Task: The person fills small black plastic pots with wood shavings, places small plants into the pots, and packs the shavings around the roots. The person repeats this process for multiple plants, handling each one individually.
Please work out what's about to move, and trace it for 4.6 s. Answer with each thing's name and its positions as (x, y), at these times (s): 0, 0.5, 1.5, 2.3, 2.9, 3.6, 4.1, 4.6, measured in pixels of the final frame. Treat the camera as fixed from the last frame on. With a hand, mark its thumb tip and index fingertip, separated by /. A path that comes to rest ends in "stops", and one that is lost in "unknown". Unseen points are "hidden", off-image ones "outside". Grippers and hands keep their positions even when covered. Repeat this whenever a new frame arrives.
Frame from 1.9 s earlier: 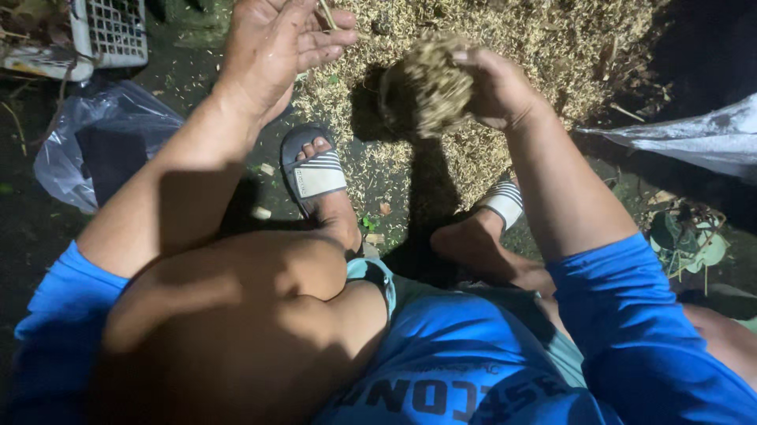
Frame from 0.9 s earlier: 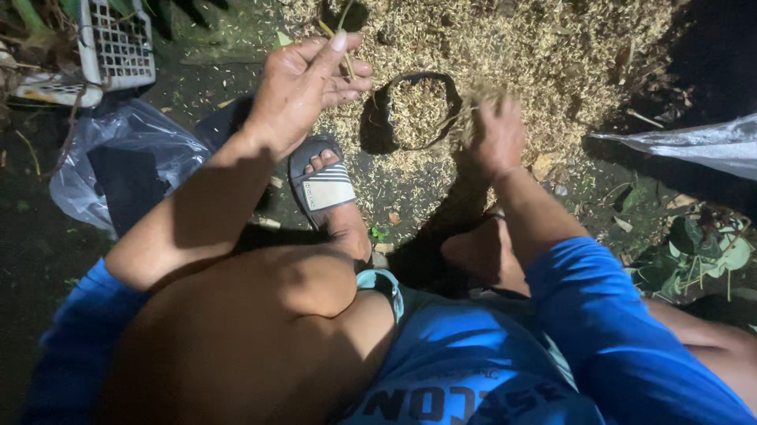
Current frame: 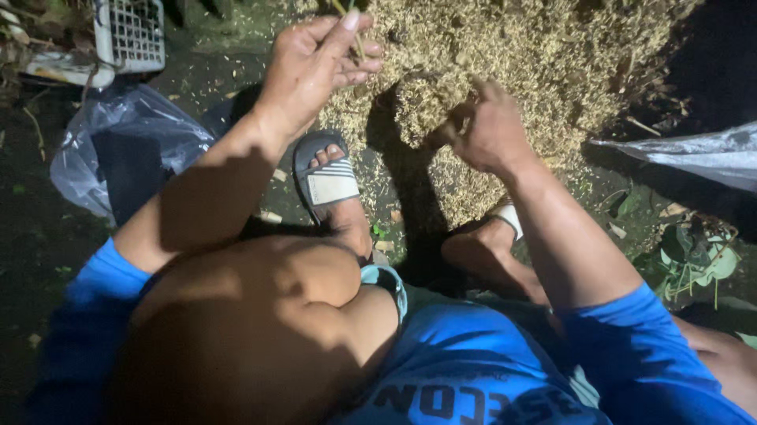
small green-leaved seedling: (351, 12) outside (338, 16) outside outside stops
seedling with pale variegated leaves: (337, 9) outside (339, 13) (279, 75) (277, 34) (283, 57) stops
left hand: (350, 20)/(372, 24) (349, 22)/(371, 23) (358, 25)/(377, 30) (249, 18)/(274, 16) (303, 66)/(299, 67) (393, 88)/(381, 95) (377, 90)/(384, 90) (383, 80)/(379, 82)
right hand: (444, 124)/(453, 121) (429, 79)/(425, 65) (441, 113)/(447, 53) (483, 56)/(504, 32) (476, 95)/(484, 61) (474, 104)/(465, 75) (397, 153)/(402, 107) (422, 153)/(428, 119)

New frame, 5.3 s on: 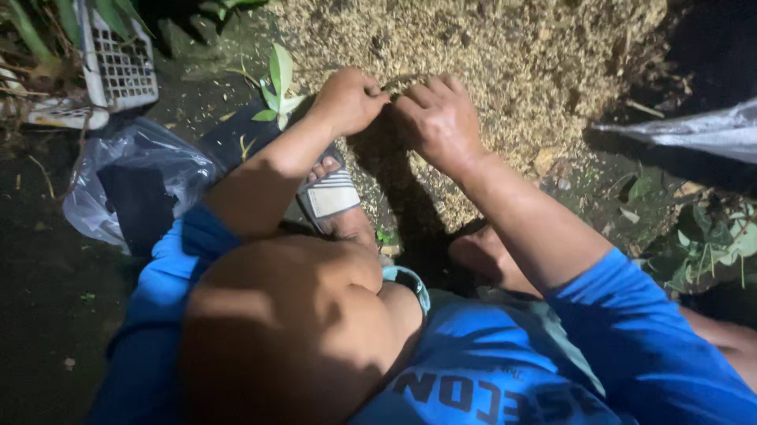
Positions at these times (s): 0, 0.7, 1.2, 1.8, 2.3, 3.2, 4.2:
left hand: (385, 98)/(376, 100) (394, 82)/(386, 83) (394, 135)/(377, 93) (396, 115)/(373, 100) (365, 86)/(380, 62) (396, 76)/(399, 65) (398, 88)/(405, 78)
right hand: (403, 116)/(404, 110) (417, 122)/(420, 106) (422, 132)/(425, 105) (446, 148)/(446, 90) (469, 125)/(462, 110) (412, 155)/(417, 87) (410, 142)/(414, 97)

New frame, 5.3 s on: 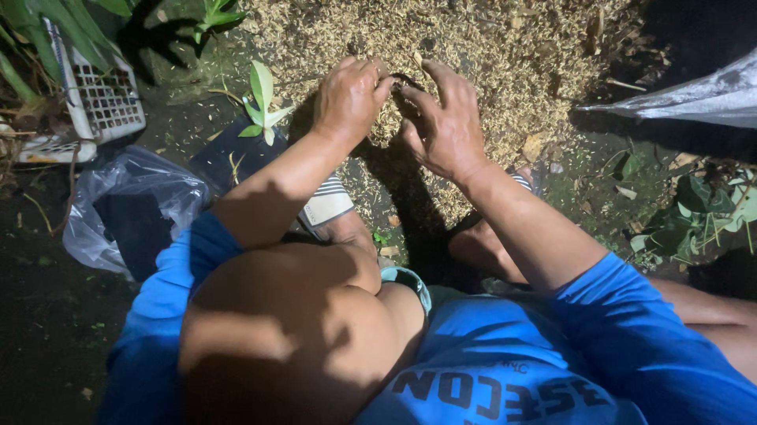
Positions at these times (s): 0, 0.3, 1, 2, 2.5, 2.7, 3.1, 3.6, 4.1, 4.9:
small green-leaved seedling: (216, 24) (216, 24) (216, 24) (216, 24) (216, 24) (216, 24) (216, 24) (229, 55) (347, 64) (346, 42)
left hand: (389, 80)/(381, 78) (393, 83)/(389, 80) (392, 92)/(397, 86) (386, 102)/(387, 85) (373, 93)/(372, 80) (270, 65)/(258, 62) (224, 71)/(215, 76) (237, 73)/(232, 70) (352, 141)/(352, 134) (361, 130)/(365, 118)
right hand: (411, 124)/(409, 88) (400, 124)/(399, 87) (409, 123)/(418, 97) (399, 111)/(398, 78) (419, 111)/(424, 97) (441, 111)/(445, 101) (401, 165)/(400, 128) (403, 139)/(391, 122) (405, 132)/(395, 125) (397, 135)/(392, 126)

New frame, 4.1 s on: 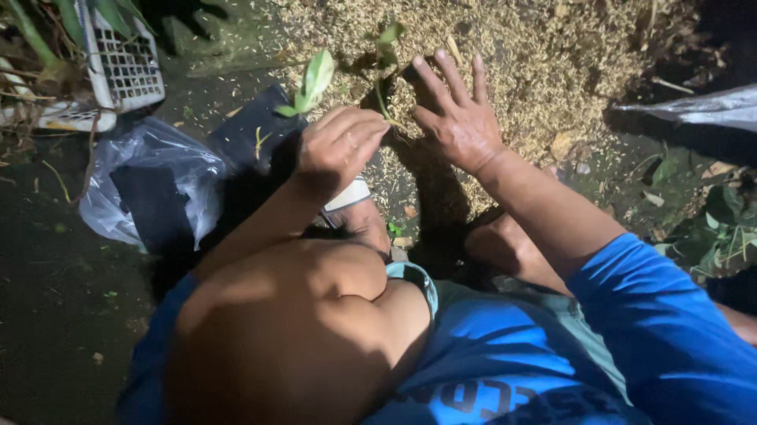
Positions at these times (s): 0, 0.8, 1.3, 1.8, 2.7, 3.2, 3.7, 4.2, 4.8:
small green-leaved seedling: (386, 50) (389, 25) (368, 38) (399, 20) (394, 27) (369, 39) (383, 34) stops
left hand: (380, 131)/(381, 123) (389, 119)/(393, 107) (397, 127)/(403, 115) (409, 123)/(414, 113) (405, 124)/(408, 112) (406, 120)/(408, 118) (406, 134)/(398, 100) (368, 124)/(358, 105) (261, 129)/(250, 128)
right hand: (430, 123)/(421, 115) (422, 126)/(418, 116) (427, 149)/(426, 109) (425, 154)/(429, 110) (417, 121)/(412, 111) (442, 133)/(454, 99) (424, 129)/(424, 103) (447, 134)/(445, 106) (464, 152)/(465, 131)

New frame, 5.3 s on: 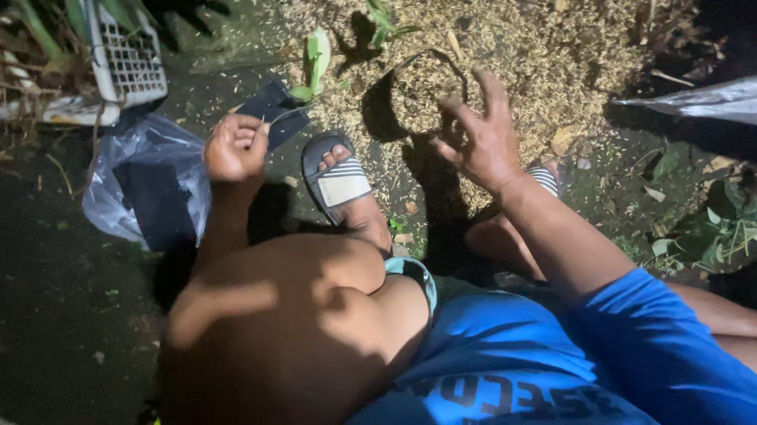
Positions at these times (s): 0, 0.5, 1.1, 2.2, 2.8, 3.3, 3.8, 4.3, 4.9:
seedling with pale variegated leaves: (312, 73) (462, 123) (491, 177) (505, 97) (515, 102) (499, 88) (499, 92) (502, 91) (506, 87)
left hand: (265, 128)/(257, 126) (346, 133)/(349, 123) (425, 112)/(430, 104) (428, 109)/(429, 101) (434, 103)/(433, 96) (422, 138)/(419, 118) (422, 121)/(422, 85) (420, 122)/(416, 92) (413, 120)/(382, 113)
right hand: (435, 144)/(443, 100) (435, 130)/(439, 108) (440, 113)/(440, 102) (442, 140)/(445, 100) (450, 128)/(462, 86) (448, 130)/(454, 102) (445, 131)/(445, 92) (447, 121)/(457, 90) (433, 124)/(462, 91)

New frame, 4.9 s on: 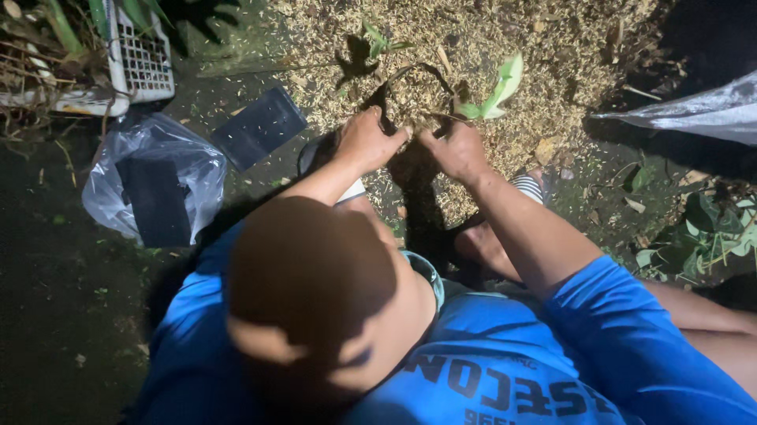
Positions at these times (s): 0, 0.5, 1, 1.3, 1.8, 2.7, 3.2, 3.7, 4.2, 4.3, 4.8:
small black plastic pot: (419, 100) (417, 97) (393, 43) (341, 51) (240, 214) (236, 367) (242, 363) (238, 370) (228, 367) (228, 367) hidden
small green-leaved seedling: (380, 42) (379, 39) outside (215, 15) (180, 272) (168, 405) outside outside hidden hidden hidden
seedling with pale variegated leaves: (493, 97) (493, 91) outside (353, 53) (201, 157) (178, 361) (191, 335) (180, 372) (186, 360) (186, 360) hidden
left hand: (407, 126)/(378, 120) (393, 106)/(377, 120) (353, 65)/(352, 84) (306, 96)/(308, 112) (256, 255)/(268, 248) (252, 377)/(257, 373) (278, 372)/(278, 371) (269, 374)/(267, 375) (260, 370)/(254, 373) (264, 370)/(256, 376) (285, 260)/(262, 254)
right hand: (425, 130)/(453, 101) (441, 118)/(442, 119) (482, 57)/(451, 52) (419, 71)/(411, 56) (491, 86)/(495, 64) (495, 102)/(494, 81) (504, 112)/(494, 94) (498, 108)/(499, 89) (508, 129)/(503, 101) (504, 126)/(506, 101) (449, 165)/(448, 146)

